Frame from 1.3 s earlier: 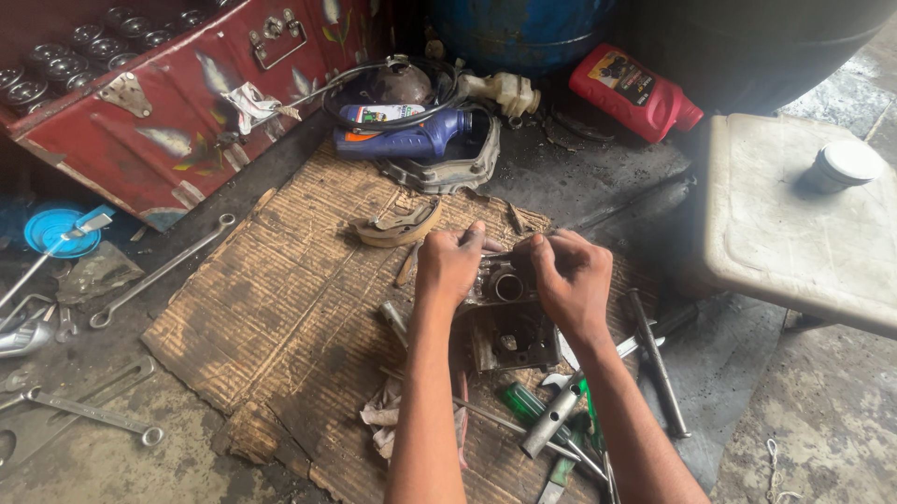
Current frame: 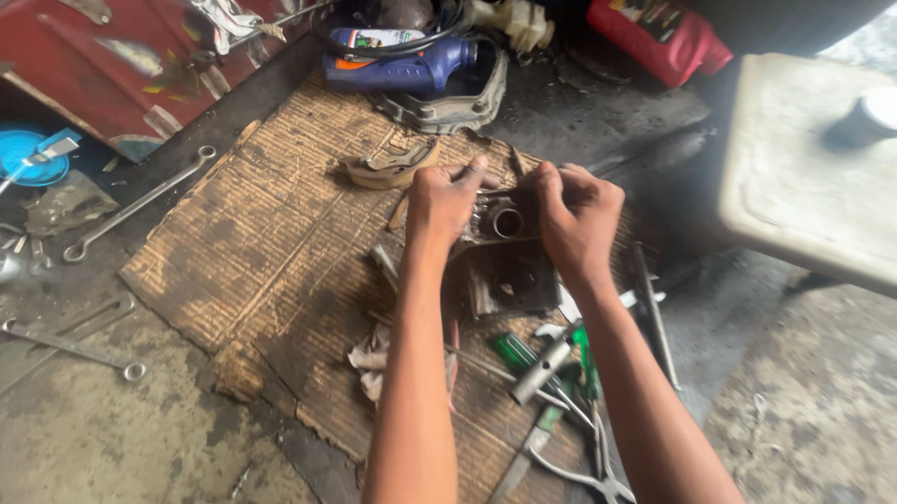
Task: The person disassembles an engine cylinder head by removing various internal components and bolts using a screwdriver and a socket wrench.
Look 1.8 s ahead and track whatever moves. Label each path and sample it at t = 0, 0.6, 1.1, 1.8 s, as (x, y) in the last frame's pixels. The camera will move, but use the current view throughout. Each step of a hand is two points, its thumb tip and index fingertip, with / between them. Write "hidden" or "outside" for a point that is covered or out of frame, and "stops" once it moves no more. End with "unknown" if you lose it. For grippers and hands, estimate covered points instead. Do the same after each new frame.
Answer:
metal engine cylinder head: (505, 252) (515, 268) (517, 273) (513, 280)
left hand: (486, 161)/(491, 183) (488, 177)/(499, 199) (490, 180)/(499, 205) (487, 185)/(498, 206)
right hand: (546, 167)/(539, 178) (546, 202)/(544, 204) (555, 206)/(547, 207) (552, 213)/(543, 216)

